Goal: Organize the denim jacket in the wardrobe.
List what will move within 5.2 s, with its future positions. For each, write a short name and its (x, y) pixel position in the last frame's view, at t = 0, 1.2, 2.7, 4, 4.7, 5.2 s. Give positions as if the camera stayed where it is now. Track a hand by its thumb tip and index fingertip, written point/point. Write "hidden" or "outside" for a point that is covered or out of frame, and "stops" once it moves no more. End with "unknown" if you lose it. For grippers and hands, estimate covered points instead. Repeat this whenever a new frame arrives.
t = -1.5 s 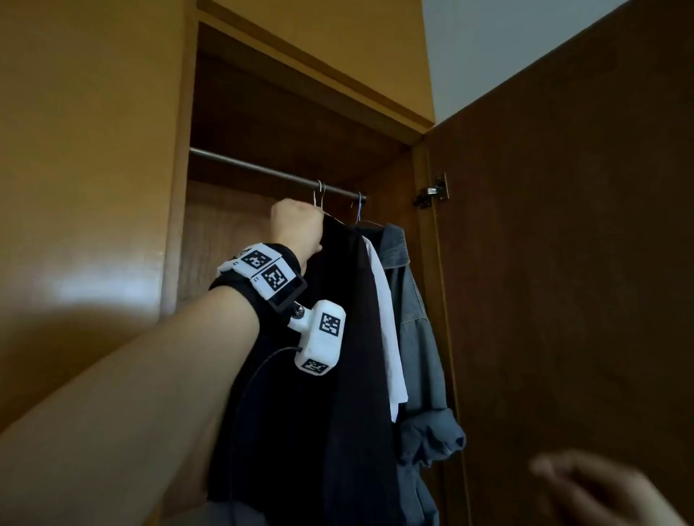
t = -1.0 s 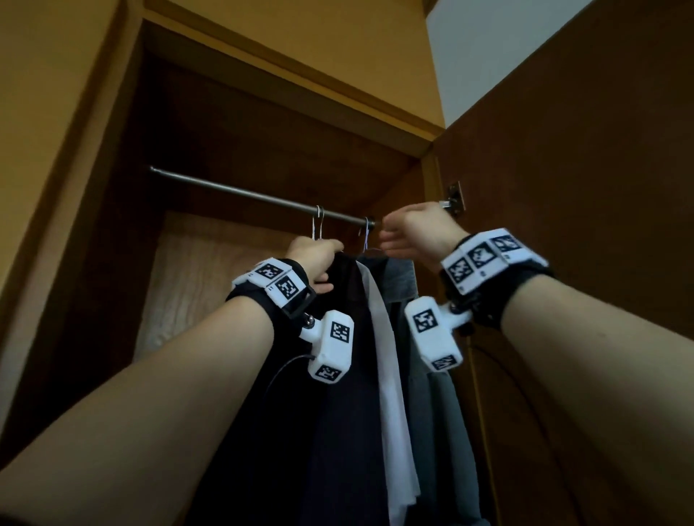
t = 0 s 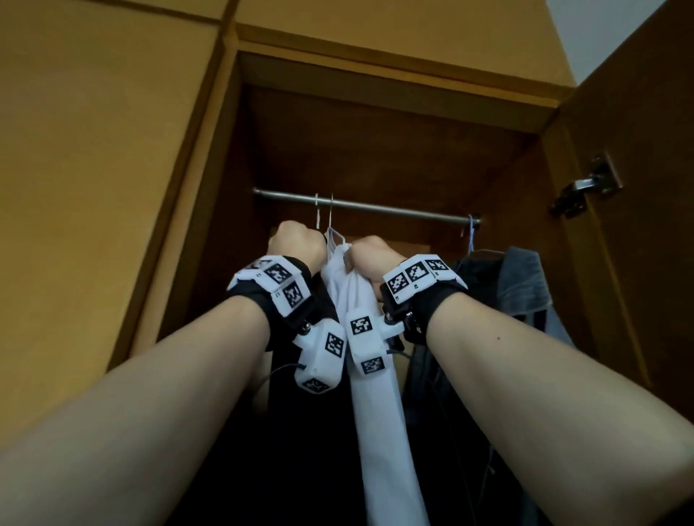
denim jacket: (493, 325) (535, 418) (515, 390) (526, 391) (510, 402) (503, 396)
white T-shirt on a hanger: (377, 412) (360, 314) stops
black top on a hanger: (298, 439) (314, 353) stops
left hand: (310, 235)/(314, 246) (439, 297)/(432, 303) (442, 302)/(447, 291) (498, 279)/(501, 276) (486, 309)/(490, 307) (439, 307)/(435, 315)
right hand: (349, 264)/(338, 257) (507, 273)/(530, 277) (466, 251)/(468, 246) (501, 256)/(502, 247) (487, 277)/(492, 279) (482, 270)/(492, 269)

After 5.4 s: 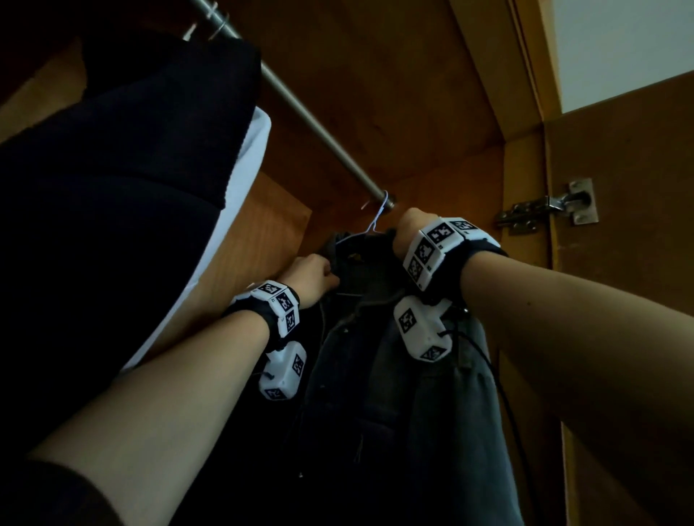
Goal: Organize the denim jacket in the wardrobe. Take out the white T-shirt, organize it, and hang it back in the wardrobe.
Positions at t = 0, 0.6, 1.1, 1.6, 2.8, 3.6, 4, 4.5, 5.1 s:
denim jacket: (363, 407) (357, 408) (364, 415) (365, 439) outside (412, 437) stops
white T-shirt on a hanger: (217, 239) (217, 239) (217, 239) (217, 239) (217, 239) (217, 239) (115, 468) (130, 389) (341, 514)
left hand: (335, 279)/(322, 287) (326, 271)/(326, 277) (343, 271)/(340, 275) (327, 285)/(322, 298) outside/(425, 524) (392, 13)/(399, 13) (221, 43)/(227, 72) outside (309, 46)/(291, 33)
right hand: (399, 239)/(404, 244) (400, 248)/(406, 237) (382, 290)/(390, 258) (439, 258)/(461, 248) (473, 413)/(436, 369) (462, 150)/(432, 159) (236, 33)/(238, 74) (278, 114)/(277, 119) (553, 179)/(531, 206)

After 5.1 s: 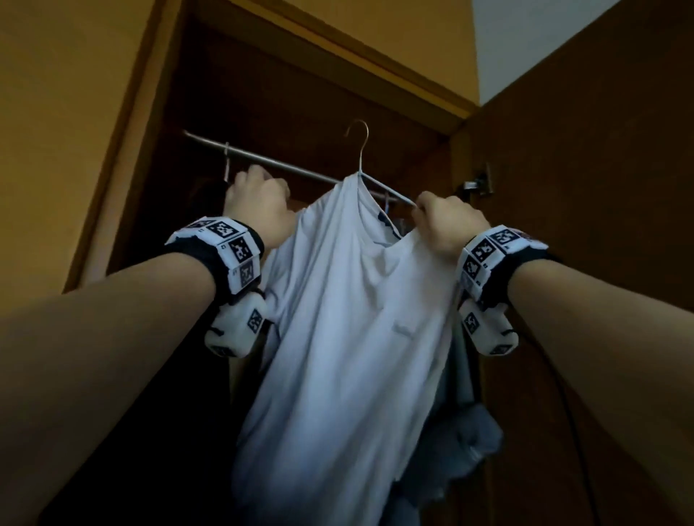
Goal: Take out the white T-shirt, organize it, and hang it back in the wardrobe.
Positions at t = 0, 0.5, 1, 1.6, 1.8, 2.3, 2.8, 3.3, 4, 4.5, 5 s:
white T-shirt on a hanger: (347, 358) (383, 413) (377, 418) outside outside outside outside outside outside outside outside
left hand: (289, 211)/(284, 197) (338, 169)/(316, 207) (369, 55)/(325, 116) (159, 335)/(181, 356) (118, 401)/(129, 444) outside outside outside unknown
right hand: (413, 206)/(417, 215) (456, 186)/(447, 201) (548, 134)/(519, 157) (473, 348)/(444, 351) (447, 371)/(425, 381) (375, 428)/(362, 420) outside outside outside outside outside

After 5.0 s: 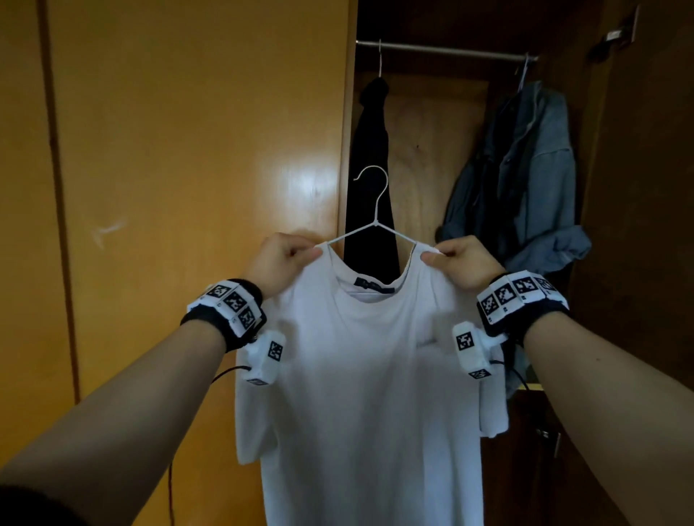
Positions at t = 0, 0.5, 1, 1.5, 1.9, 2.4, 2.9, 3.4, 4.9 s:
white T-shirt on a hanger: (372, 390) (359, 388) (353, 394) (361, 392) (362, 396) (369, 397) (340, 386) (340, 391) (402, 373)
left hand: (317, 248)/(322, 259) (341, 237)/(337, 246) (332, 243)/(331, 264) (342, 258)/(343, 234) (355, 272)/(351, 271) (352, 270)/(346, 277) (339, 259)/(334, 265) (339, 261)/(332, 267) (302, 259)/(300, 266)
right hand: (423, 254)/(429, 269) (389, 273)/(385, 278) (369, 266)/(352, 269) (394, 235)/(397, 260) (388, 252)/(392, 274) (398, 253)/(396, 268) (419, 266)/(418, 275) (404, 279)/(412, 282) (441, 237)/(451, 257)

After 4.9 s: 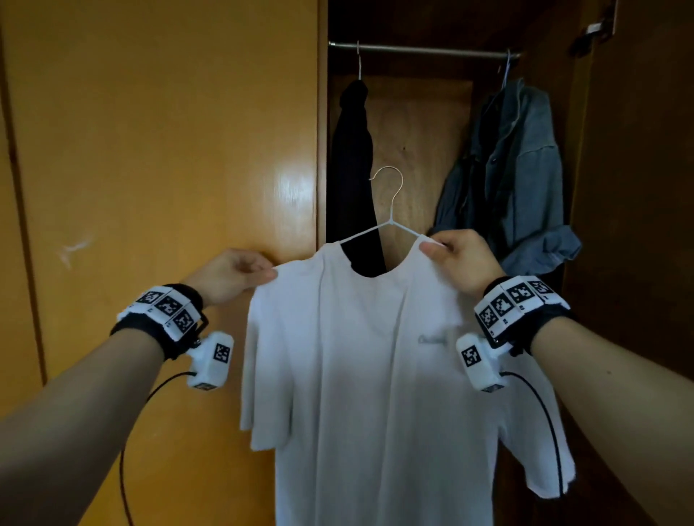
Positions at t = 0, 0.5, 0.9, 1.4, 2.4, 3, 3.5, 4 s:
white T-shirt on a hanger: (385, 390) (345, 377) (361, 377) (362, 375) (320, 384) (312, 373) (315, 363) (429, 326)
left hand: (277, 272)/(275, 279) (219, 263)/(230, 270) (299, 237)/(304, 249) (299, 225)/(307, 241) (275, 231)/(277, 248) (237, 219)/(242, 238) (272, 206)/(276, 224) (372, 150)/(376, 170)
right hand: (423, 244)/(434, 264) (427, 232)/(427, 247) (412, 226)/(416, 244) (427, 233)/(427, 249) (419, 235)/(418, 241) (420, 255)/(428, 264) (411, 229)/(406, 231) (516, 181)/(530, 203)

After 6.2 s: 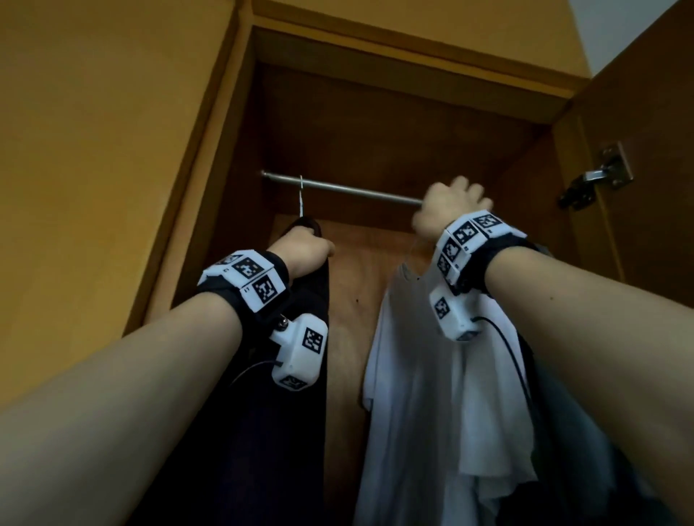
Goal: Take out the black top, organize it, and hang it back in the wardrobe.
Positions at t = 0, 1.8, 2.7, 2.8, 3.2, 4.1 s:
white T-shirt on a hanger: (434, 401) outside stops
black top on a hanger: (266, 412) (277, 389) (395, 469) outside hidden hidden
left hand: (336, 247)/(327, 243) (203, 188)/(179, 92) (364, 162)/(341, 186) (426, 60)/(383, 153) unknown
right hand: (424, 222)/(435, 214) (317, 226)/(320, 231) (433, 178)/(440, 198) (440, 124)/(444, 154) unknown

